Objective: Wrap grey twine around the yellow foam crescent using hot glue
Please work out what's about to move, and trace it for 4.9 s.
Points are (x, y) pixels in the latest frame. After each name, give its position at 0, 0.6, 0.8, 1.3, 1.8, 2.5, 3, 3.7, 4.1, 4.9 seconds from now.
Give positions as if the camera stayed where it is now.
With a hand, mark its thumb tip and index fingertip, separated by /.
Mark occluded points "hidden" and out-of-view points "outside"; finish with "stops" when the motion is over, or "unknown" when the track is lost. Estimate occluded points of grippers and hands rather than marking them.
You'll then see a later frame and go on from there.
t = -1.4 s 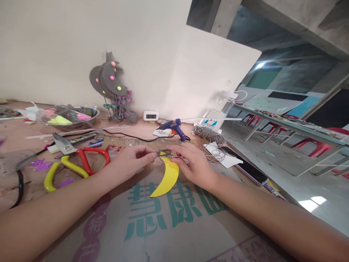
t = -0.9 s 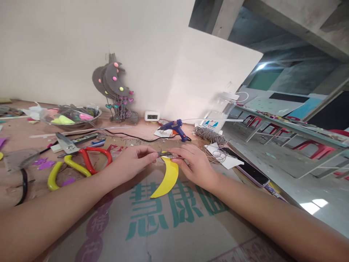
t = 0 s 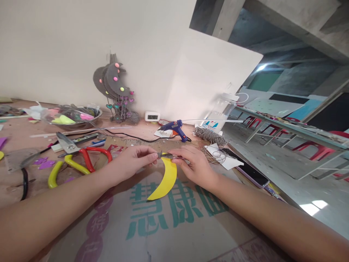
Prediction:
yellow foam crescent: (168, 179) (169, 179) (170, 179) (169, 178) (171, 177) (172, 177) (172, 176) (166, 188) (170, 166) (173, 153)
grey twine strand: (161, 155) (163, 155) (163, 155) (162, 155) (163, 154) (162, 155) (162, 154) (160, 162) (156, 147) (157, 152)
left hand: (160, 155)/(157, 163) (160, 155)/(157, 163) (160, 156)/(157, 163) (160, 155)/(156, 164) (159, 154)/(155, 162) (159, 156)/(155, 163) (158, 155)/(156, 162) (158, 158)/(157, 164) (155, 146)/(154, 153) (155, 144)/(155, 157)
right hand: (175, 159)/(169, 153) (174, 160)/(169, 153) (175, 159)/(169, 153) (175, 159)/(169, 155) (174, 159)/(170, 152) (175, 158)/(170, 153) (175, 158)/(170, 152) (177, 150)/(171, 133) (177, 151)/(169, 152) (179, 159)/(178, 161)

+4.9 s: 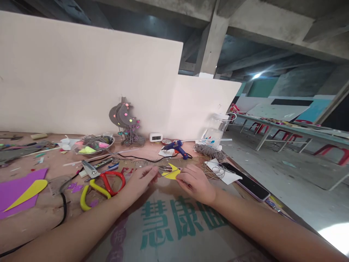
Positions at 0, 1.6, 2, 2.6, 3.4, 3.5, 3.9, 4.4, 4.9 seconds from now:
yellow foam crescent: (173, 173) (171, 167) (171, 168) (166, 165) (164, 160) stops
blue hot glue gun: (176, 147) (176, 147) (176, 146) (189, 158) (180, 176) stops
grey twine strand: (160, 173) (155, 174) stops
left hand: (158, 168)/(158, 178) (155, 167)/(154, 173) (156, 167)/(155, 170) (153, 166)/(151, 170) stops
right hand: (179, 178)/(178, 180) (182, 156)/(182, 150) (178, 152)/(179, 151) (183, 166)/(181, 164) (175, 181)/(179, 180) stops

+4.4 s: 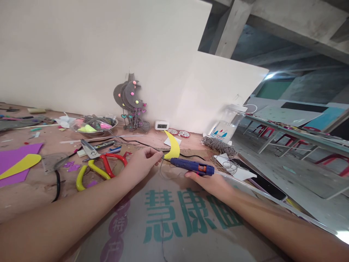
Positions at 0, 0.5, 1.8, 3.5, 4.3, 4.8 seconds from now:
yellow foam crescent: (174, 148) (174, 148) (175, 147) (184, 155) (184, 155) (179, 149)
blue hot glue gun: (193, 167) (192, 167) (193, 165) (169, 128) (168, 132) (167, 134)
left hand: (162, 153)/(159, 159) (162, 152)/(159, 159) (163, 153)/(160, 159) (168, 157)/(165, 162) (167, 157)/(165, 162) (165, 152)/(162, 158)
right hand: (186, 172)/(187, 171) (185, 173)/(188, 172) (186, 170)/(187, 168) (166, 137)/(167, 137) unknown

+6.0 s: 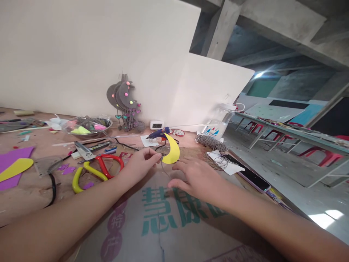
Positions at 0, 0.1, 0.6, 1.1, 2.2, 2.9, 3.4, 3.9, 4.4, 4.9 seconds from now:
yellow foam crescent: (174, 151) (173, 148) (178, 156) (177, 168) (176, 166) (177, 167) (182, 168) (186, 169) stops
grey twine strand: (162, 163) (161, 161) (163, 172) (167, 169) stops
left hand: (161, 155)/(158, 159) (159, 152)/(157, 157) (164, 161)/(161, 165) (165, 165)/(168, 167) (166, 171)/(170, 168) (163, 164)/(167, 166) (163, 164)/(167, 159) (164, 164)/(168, 159) (162, 163)/(165, 159) (164, 165)/(167, 163)
right hand: (168, 184)/(173, 170) (167, 185)/(169, 172) (170, 177)/(166, 177) (179, 155)/(176, 160) (178, 155)/(176, 159) (177, 156)/(175, 159) (181, 151)/(182, 153) (180, 156)/(177, 150) (173, 167)/(169, 164) (171, 164)/(171, 165)

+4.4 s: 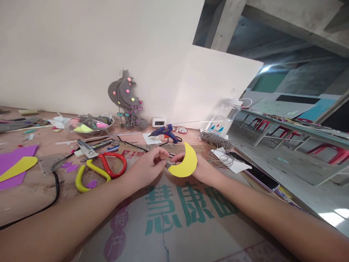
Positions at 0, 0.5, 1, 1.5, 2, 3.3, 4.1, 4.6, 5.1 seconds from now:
yellow foam crescent: (189, 164) (190, 165) (180, 148) (185, 146) (183, 148) (177, 161) (184, 149) (184, 149) (186, 152)
grey twine strand: (168, 166) (170, 167) (164, 156) (168, 157) (168, 160) (162, 178) (169, 163) stops
left hand: (166, 161)/(169, 157) (167, 163)/(170, 161) (162, 154)/(163, 152) (169, 161)/(169, 154) (169, 163)/(167, 159) (160, 148)/(159, 151) (171, 160)/(169, 163) (167, 154)/(168, 158) (167, 156)/(165, 163)
right hand: (177, 165)/(173, 162) (174, 162)/(175, 163) (190, 148)/(181, 153) (180, 155)/(183, 167) (180, 157)/(182, 169) (176, 172)/(178, 180) (180, 160)/(183, 170) (180, 161)/(183, 171) (179, 164)/(176, 148)

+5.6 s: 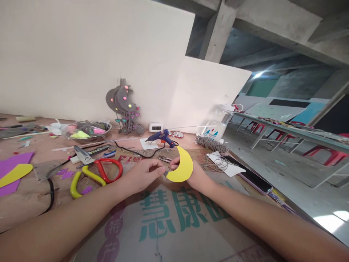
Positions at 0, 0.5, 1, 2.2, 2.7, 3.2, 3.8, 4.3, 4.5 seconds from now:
yellow foam crescent: (185, 167) (185, 167) (174, 149) (175, 151) (174, 154) (176, 150) (178, 148) stops
grey twine strand: (166, 173) (166, 174) (160, 160) (162, 165) (163, 168) (164, 165) (166, 162) stops
left hand: (166, 168)/(163, 176) (167, 170)/(162, 178) (159, 158)/(156, 165) (162, 163)/(163, 168) (163, 165)/(163, 169) (162, 164)/(162, 169) (161, 164)/(162, 162) (161, 162)/(162, 161) (161, 159)/(160, 164)
right hand: (171, 166)/(171, 167) (171, 164)/(172, 166) (180, 158)/(176, 163) (174, 161)/(175, 167) (173, 163)/(174, 168) (174, 161)/(176, 167) (177, 157)/(179, 167) (177, 158)/(178, 165) (176, 159)/(177, 160)

